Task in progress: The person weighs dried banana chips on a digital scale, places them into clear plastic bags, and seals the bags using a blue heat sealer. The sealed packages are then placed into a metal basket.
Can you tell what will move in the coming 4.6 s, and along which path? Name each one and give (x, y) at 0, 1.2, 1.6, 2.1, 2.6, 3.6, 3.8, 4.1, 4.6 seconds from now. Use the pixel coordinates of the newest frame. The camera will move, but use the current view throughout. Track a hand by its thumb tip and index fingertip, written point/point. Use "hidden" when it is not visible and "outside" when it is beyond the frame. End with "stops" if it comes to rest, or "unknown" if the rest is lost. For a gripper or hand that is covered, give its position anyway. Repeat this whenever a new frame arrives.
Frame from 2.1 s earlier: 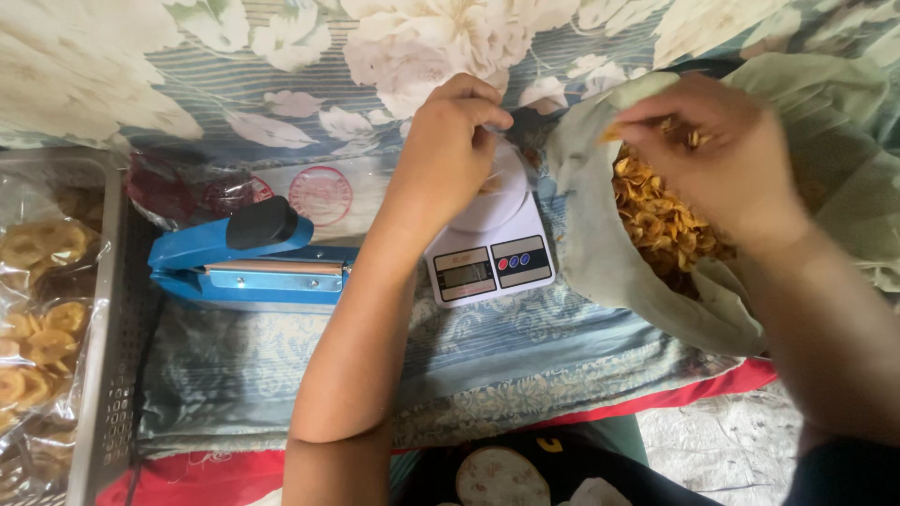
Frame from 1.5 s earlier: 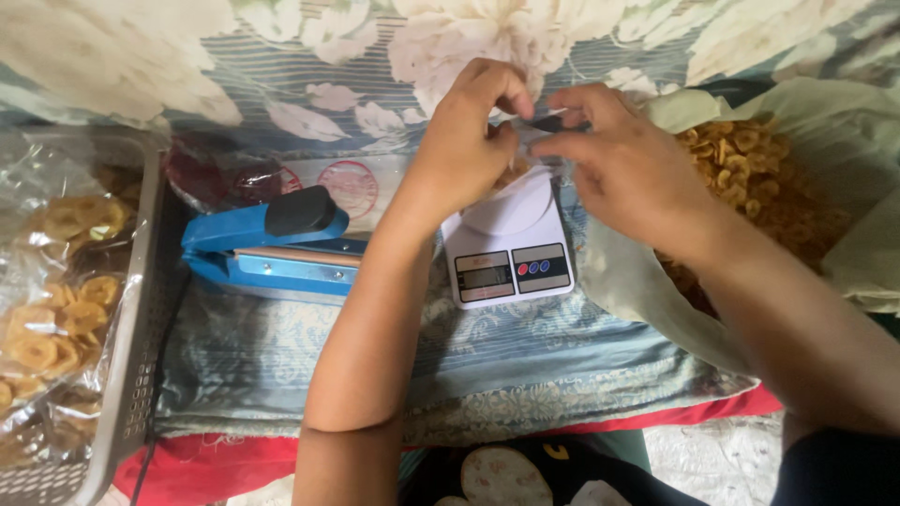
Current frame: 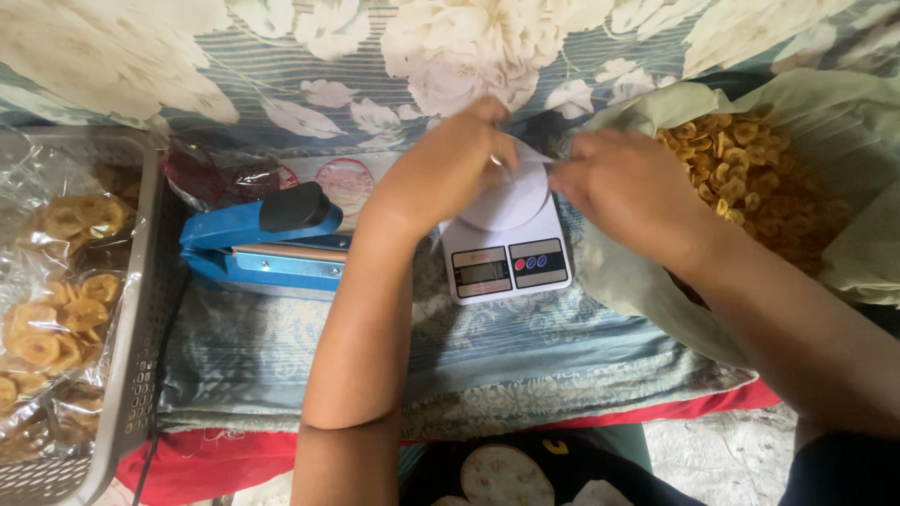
clear plastic bag of banana chips: (515, 160) (506, 189) (520, 171) (563, 165) (566, 187) (521, 126) (516, 94) (538, 59) (505, 59)
left hand: (492, 173)/(506, 168) (485, 162)/(491, 160) (471, 153)/(498, 138) (548, 211)/(578, 148) (534, 180)/(515, 155) (513, 101)/(500, 88) (486, 74)/outside (495, 57)/(517, 47) (438, 38)/(478, 21)
right hand: (563, 191)/(564, 189) (586, 258)/(551, 229) (581, 181)/(572, 173) (594, 155)/(585, 139) (637, 167)/(608, 143) (578, 99)/(579, 43) (559, 88)/(548, 80) (586, 39)/(579, 28) (573, 59)/(562, 60)

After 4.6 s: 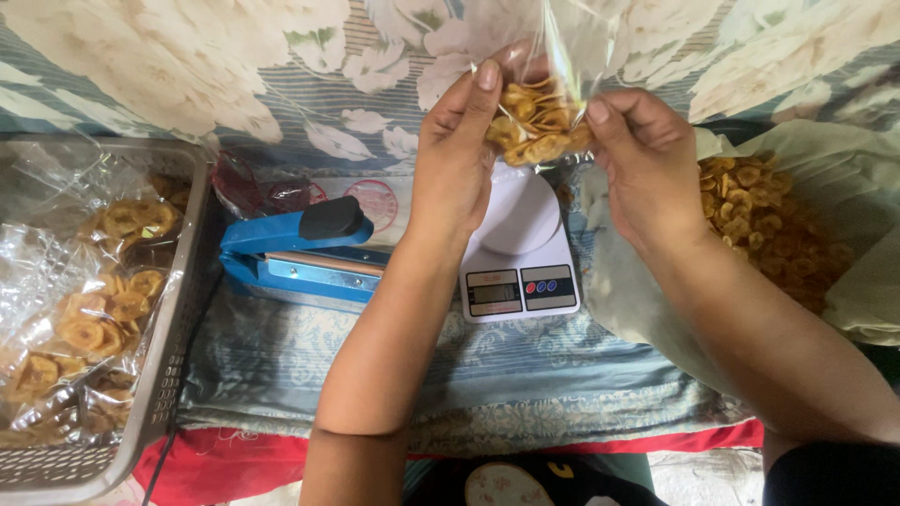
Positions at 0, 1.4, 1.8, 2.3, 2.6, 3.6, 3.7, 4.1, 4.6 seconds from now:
clear plastic bag of banana chips: (544, 96) (491, 101) (306, 287) (298, 280) (290, 279) (287, 262) (287, 259) (286, 245) (288, 239)
blue heat sealer with black handle pad: (309, 252) (309, 252) (309, 252) (309, 252) (309, 252) (295, 266) stops
left hand: (488, 75)/(523, 62) (438, 184)/(406, 136) (277, 323)/(271, 298) (294, 295)/(272, 280) (304, 299)/(273, 283) (312, 302)/(280, 285) (314, 303)/(280, 288) (313, 301)/(282, 286) (290, 303)/(246, 291)
right hand: (605, 99)/(596, 99) (481, 58)/(474, 61) (316, 284)/(293, 274) (325, 310)/(280, 270) (337, 301)/(293, 256) (329, 273)/(290, 249) (325, 267)/(287, 243) (333, 275)/(297, 251) (346, 277)/(306, 254)

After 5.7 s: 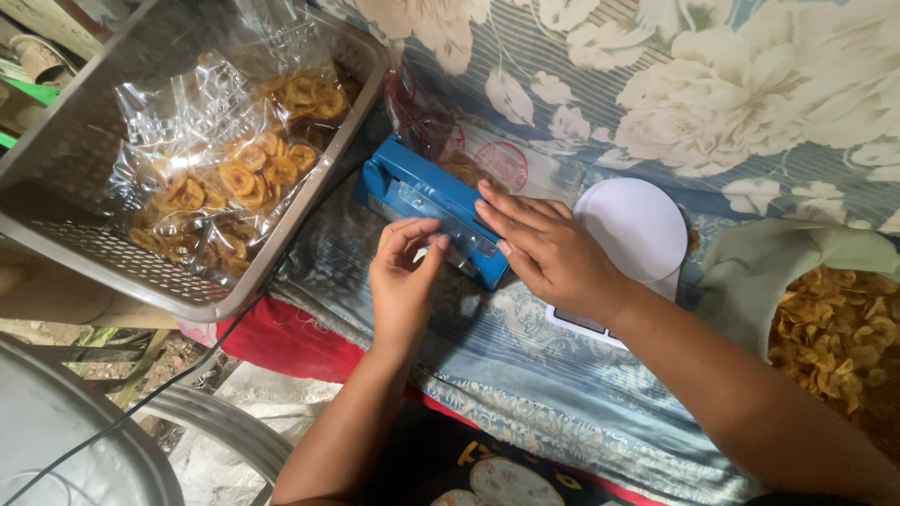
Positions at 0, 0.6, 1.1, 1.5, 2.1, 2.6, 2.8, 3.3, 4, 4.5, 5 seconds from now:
clear plastic bag of banana chips: (458, 179) (449, 208) (446, 203) (444, 194) (451, 188) (460, 188) (462, 188) (461, 191) (461, 210) (456, 214) (451, 203)
left hand: (444, 241)/(439, 226) (445, 235)/(434, 217) (447, 241)/(433, 222) (447, 240)/(434, 223) (449, 242)/(434, 224) (422, 232)/(391, 211) (437, 237)/(423, 218) (452, 244)/(444, 228) (459, 225)/(445, 210) (455, 235)/(440, 221) (458, 234)/(445, 220)
right hand: (505, 247)/(476, 203) (496, 209)/(466, 170) (498, 233)/(473, 189) (498, 239)/(472, 197) (500, 246)/(473, 207) (498, 247)/(482, 210) (499, 248)/(483, 213) (499, 248)/(482, 214) (498, 215)/(481, 179) (497, 215)/(479, 178) (502, 239)/(485, 197)

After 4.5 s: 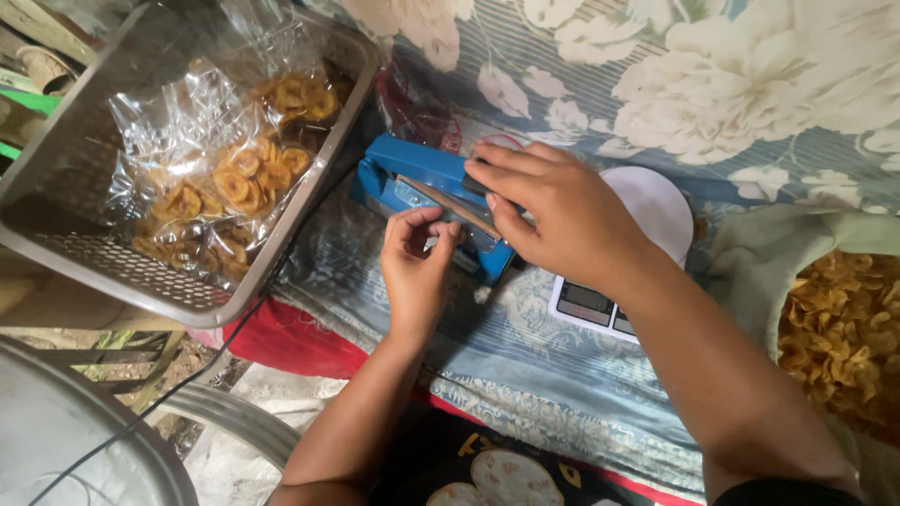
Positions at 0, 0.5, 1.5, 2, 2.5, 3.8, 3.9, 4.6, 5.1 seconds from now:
clear plastic bag of banana chips: (456, 205) (451, 194) (455, 182) (455, 184) (455, 180) (463, 188) (465, 188) (480, 213) (515, 230)
left hand: (455, 226)/(440, 213) (458, 225)/(445, 212) (456, 226)/(441, 214) (453, 227)/(438, 215) (446, 227)/(421, 208) (451, 228)/(456, 245) (451, 230)/(456, 246) (461, 215)/(469, 232) (505, 225)/(514, 232)
right hand: (493, 205)/(474, 168) (500, 229)/(481, 187) (499, 230)/(479, 189) (499, 228)/(480, 190) (501, 238)/(483, 196) (500, 244)/(485, 208) (501, 242)/(486, 206) (539, 235)/(553, 163) (538, 266)/(543, 206)

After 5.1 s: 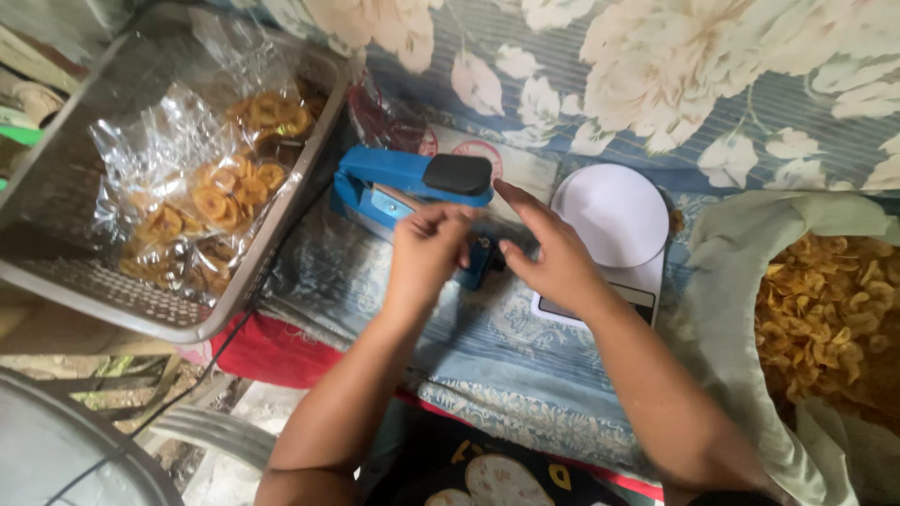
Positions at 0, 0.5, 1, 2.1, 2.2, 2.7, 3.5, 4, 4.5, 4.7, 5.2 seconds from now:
clear plastic bag of banana chips: (478, 214) (625, 193) (630, 213) (626, 222) (626, 221) (630, 219) (631, 180) (235, 82) (206, 102) stops
empty clear plastic bag: hidden hidden hidden hidden hidden hidden hidden (517, 178) (669, 157) (771, 143) (759, 90)
left hand: (467, 209)/(477, 216) (625, 151)/(622, 123) (619, 194)/(632, 182) (624, 195)/(632, 197) (622, 195)/(630, 196) (628, 206)/(635, 198) (590, 180)/(605, 165) (215, 70)/(120, 17) (687, 154)/(674, 58) (727, 100)/outside (687, 69)/(696, 70)
right hand: (505, 247)/(502, 187) (621, 213)/(619, 191) (640, 210)/(634, 194) (635, 216)/(629, 206) (635, 217)/(628, 207) (643, 216)/(636, 210) (655, 216)/(639, 200) (528, 246)/(514, 206) (636, 194)/(627, 182) (825, 176)/(815, 164) (840, 161)/(843, 127)

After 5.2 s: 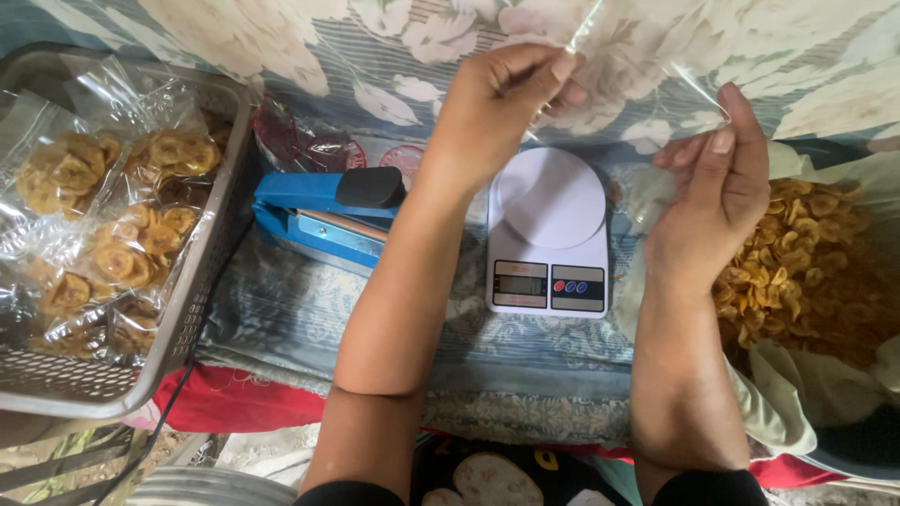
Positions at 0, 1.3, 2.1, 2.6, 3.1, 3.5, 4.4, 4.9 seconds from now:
empty clear plastic bag: (640, 77) (638, 150) (697, 131) (660, 135) (667, 150) (705, 145) (675, 181) (631, 173)
pinch of banana chips: hidden hidden hidden hidden hidden hidden (673, 183) (608, 193)
left hand: (569, 67)/(580, 66) (660, 157)/(623, 135) (613, 114)/(618, 118) (641, 129)/(610, 133) (656, 146)/(656, 123) (668, 155)/(696, 147) (664, 188)/(699, 162) (638, 129)/(662, 117)
right hand: (722, 135)/(720, 102) (635, 171)/(636, 166) (698, 140)/(753, 101) (666, 153)/(730, 130) (699, 139)/(715, 111) (785, 235)/(788, 221) (697, 194)/(694, 175) (759, 200)/(752, 178)

